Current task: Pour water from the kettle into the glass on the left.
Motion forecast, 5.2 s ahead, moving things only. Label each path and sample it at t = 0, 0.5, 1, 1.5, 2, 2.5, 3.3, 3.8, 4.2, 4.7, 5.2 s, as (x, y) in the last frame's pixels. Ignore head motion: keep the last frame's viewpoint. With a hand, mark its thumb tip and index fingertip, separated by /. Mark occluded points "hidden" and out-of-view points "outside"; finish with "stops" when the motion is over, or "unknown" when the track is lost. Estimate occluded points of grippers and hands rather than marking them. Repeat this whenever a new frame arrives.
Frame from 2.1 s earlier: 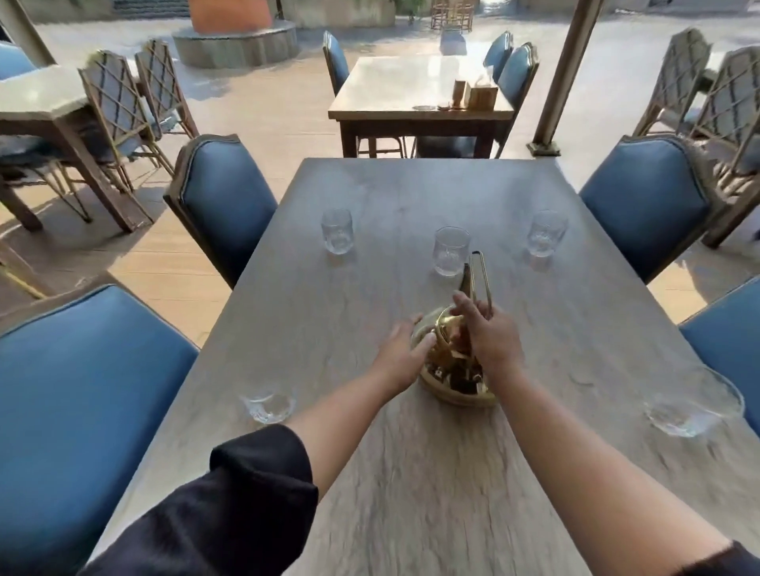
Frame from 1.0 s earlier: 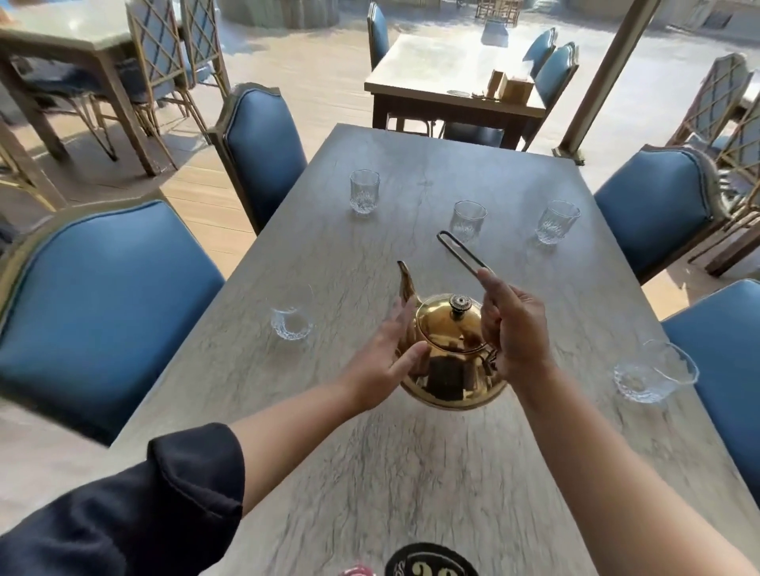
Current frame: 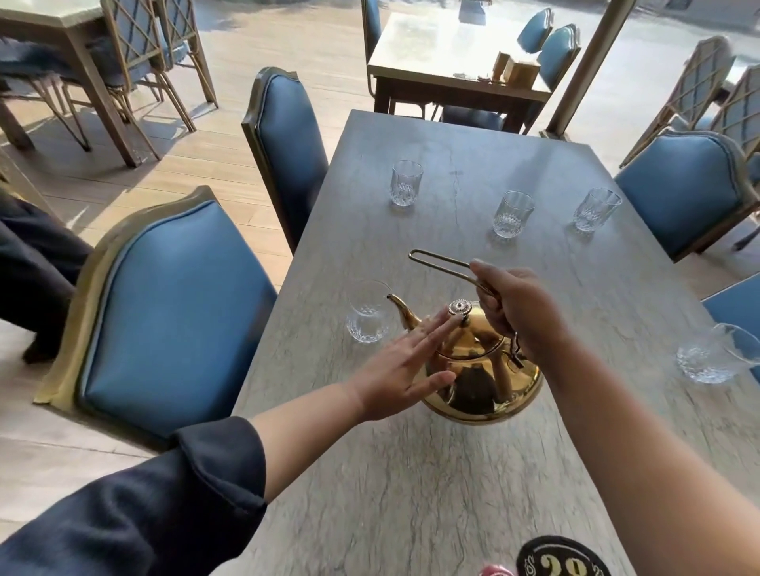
golden kettle: (477, 362) (473, 359) (471, 359) (472, 358) (478, 351) (482, 348) (479, 361) (473, 383) (398, 417) (243, 439) (205, 338)
left hand: (454, 371)/(459, 310) (447, 368)/(456, 315) (447, 366)/(455, 312) (449, 367)/(454, 309) (454, 364)/(456, 305) (459, 361)/(458, 302) (459, 373)/(463, 315) (454, 389)/(456, 328) (379, 415)/(394, 353) (231, 419)/(267, 360) (204, 325)/(238, 265)
right hand: (472, 262)/(490, 306) (449, 252)/(469, 300) (441, 249)/(463, 293) (439, 245)/(463, 288) (438, 242)/(464, 282) (440, 241)/(468, 278) (486, 265)/(507, 310) (504, 281)/(519, 333) (442, 304)/(439, 370) (285, 325)/(241, 401) (227, 228)/(172, 284)

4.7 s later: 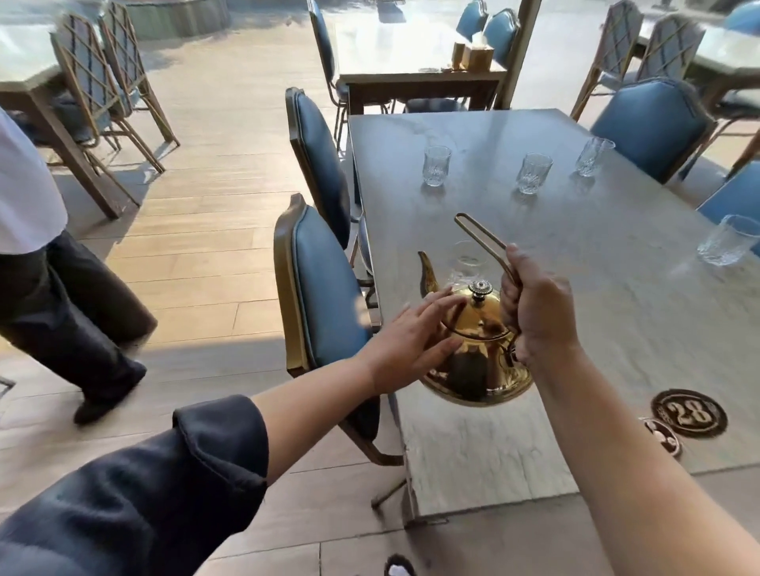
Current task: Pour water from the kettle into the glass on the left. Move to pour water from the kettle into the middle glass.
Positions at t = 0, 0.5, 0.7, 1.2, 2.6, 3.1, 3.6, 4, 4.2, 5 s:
golden kettle: (475, 347) (406, 287) (374, 260) (364, 208) (405, 152) (408, 142) (411, 141) stops
left hand: (460, 336)/(464, 292) (398, 282)/(404, 233) (369, 257)/(385, 210) (361, 201)/(383, 170) (397, 159)/(432, 142) (402, 151)/(433, 133) (406, 147)/(435, 136) stops
right hand: (508, 246)/(516, 293) (433, 192)/(423, 234) (407, 168)/(384, 210) (396, 124)/(377, 157) (443, 104)/(425, 112) (447, 96)/(431, 103) stops

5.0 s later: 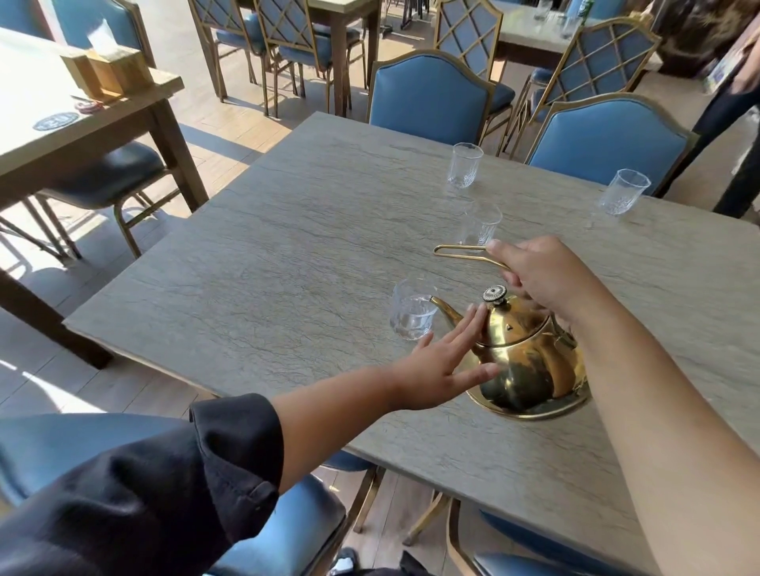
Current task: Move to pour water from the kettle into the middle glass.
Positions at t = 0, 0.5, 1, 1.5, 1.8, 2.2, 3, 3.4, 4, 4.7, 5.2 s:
golden kettle: (521, 357) (522, 358) (521, 362) (525, 377) (537, 381) (547, 336) (551, 250) (556, 245) stops
left hand: (494, 367)/(484, 304) (494, 367)/(485, 304) (494, 368)/(484, 306) (500, 377)/(497, 316) (519, 379)/(516, 317) (534, 328)/(532, 273) (540, 240)/(534, 216) (534, 232)/(533, 214) stops
right hand: (486, 238)/(512, 277) (487, 239)/(511, 278) (493, 241)/(519, 282) (531, 262)/(552, 315) (563, 266)/(577, 322) (584, 230)/(587, 278) (562, 157)/(564, 184) (553, 151)/(556, 176) (551, 148)/(555, 174) (545, 151)/(551, 173) (544, 149)/(549, 173)

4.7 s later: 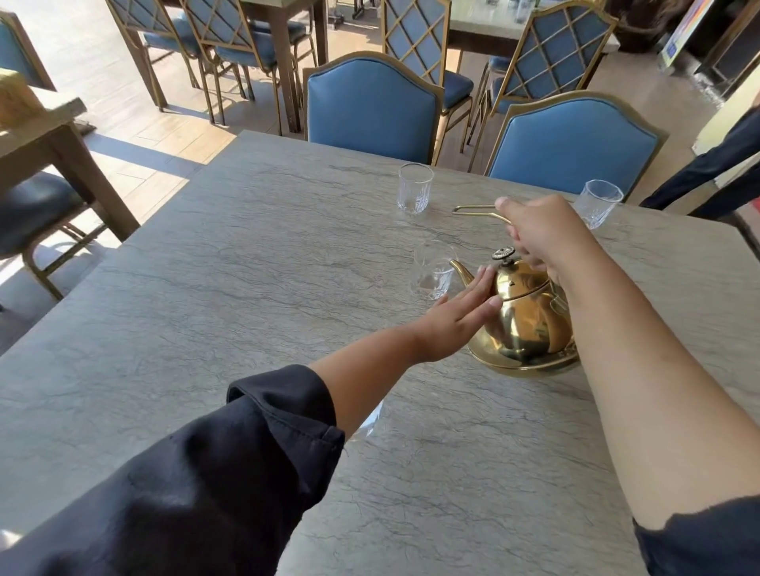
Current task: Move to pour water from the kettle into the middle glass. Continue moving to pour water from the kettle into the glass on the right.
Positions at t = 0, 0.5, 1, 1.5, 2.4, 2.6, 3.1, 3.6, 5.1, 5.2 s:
golden kettle: (525, 317) (525, 316) (525, 316) (521, 318) (522, 383) (543, 455) outside outside outside outside
left hand: (497, 299)/(493, 268) (498, 300)/(492, 268) (498, 300)/(492, 267) (496, 301)/(488, 269) (514, 357)/(505, 306) (533, 424)/(521, 353) outside/(607, 550) outside outside outside
right hand: (496, 198)/(506, 230) (496, 195)/(504, 230) (494, 196)/(504, 232) (495, 197)/(503, 235) (578, 266)/(566, 324) (622, 316)/(612, 399) outside unknown

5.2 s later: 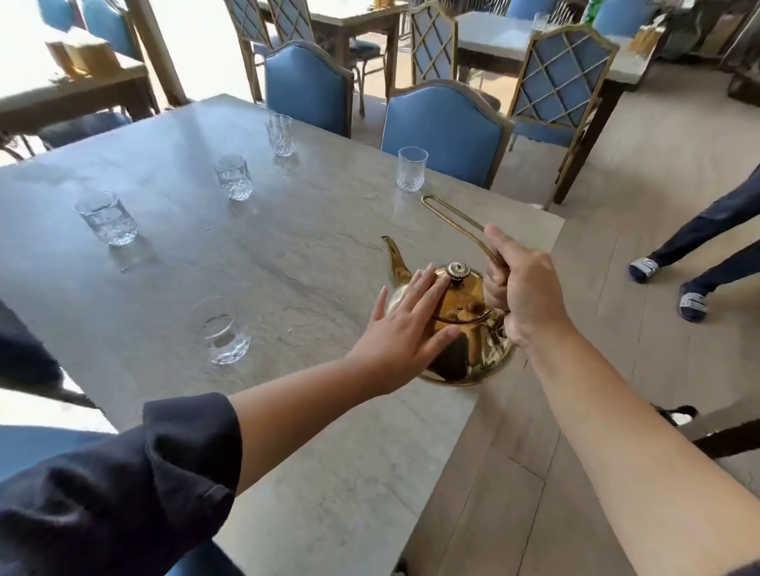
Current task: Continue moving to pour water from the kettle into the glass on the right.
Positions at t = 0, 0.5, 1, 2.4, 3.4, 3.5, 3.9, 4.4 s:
golden kettle: (456, 327) (497, 227) (494, 173) (497, 133) (494, 131) stops
left hand: (459, 325)/(448, 270) (498, 227)/(473, 194) (488, 171)/(466, 151) (479, 132)/(460, 125) (476, 130)/(457, 122) stops
right hand: (487, 223)/(490, 279) (502, 144)/(519, 180) (491, 103)/(507, 129) (459, 82)/(476, 95) (452, 82)/(469, 94) stops

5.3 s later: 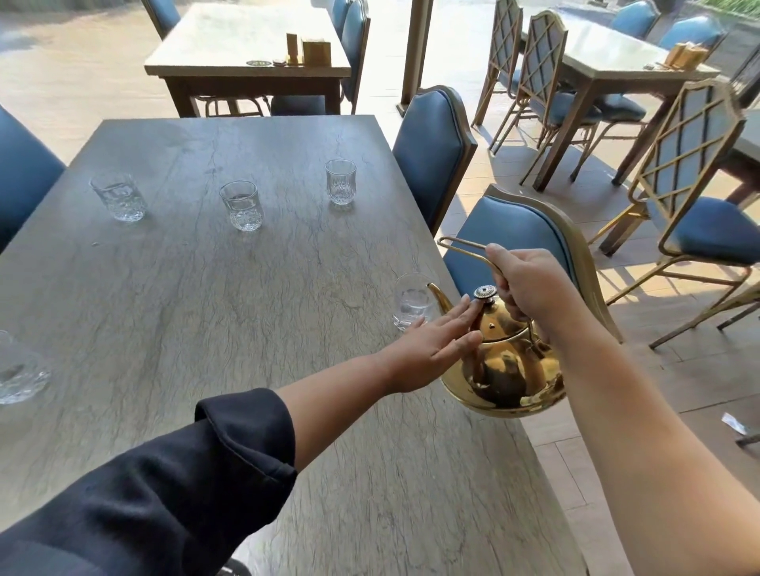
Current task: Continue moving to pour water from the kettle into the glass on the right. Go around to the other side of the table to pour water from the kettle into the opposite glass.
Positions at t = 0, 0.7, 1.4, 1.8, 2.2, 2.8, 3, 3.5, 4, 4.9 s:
golden kettle: (500, 354) (534, 435) outside outside (720, 261) (622, 162) (583, 141) (483, 112) (441, 131) (425, 131)
left hand: (476, 333)/(476, 298) (521, 419)/(529, 365) outside outside/(757, 340) (719, 258)/(693, 227) (615, 158)/(586, 141) (578, 130)/(547, 119) (477, 100)/(448, 92) (433, 118)/(402, 121) (412, 125)/(385, 132)
right hand: (489, 243)/(496, 287) (586, 335)/(602, 392) outside outside (747, 193)/outside (623, 100)/(647, 117) (584, 77)/(605, 94) (472, 48)/(497, 62) (410, 86)/(432, 88) (379, 93)/(398, 98)

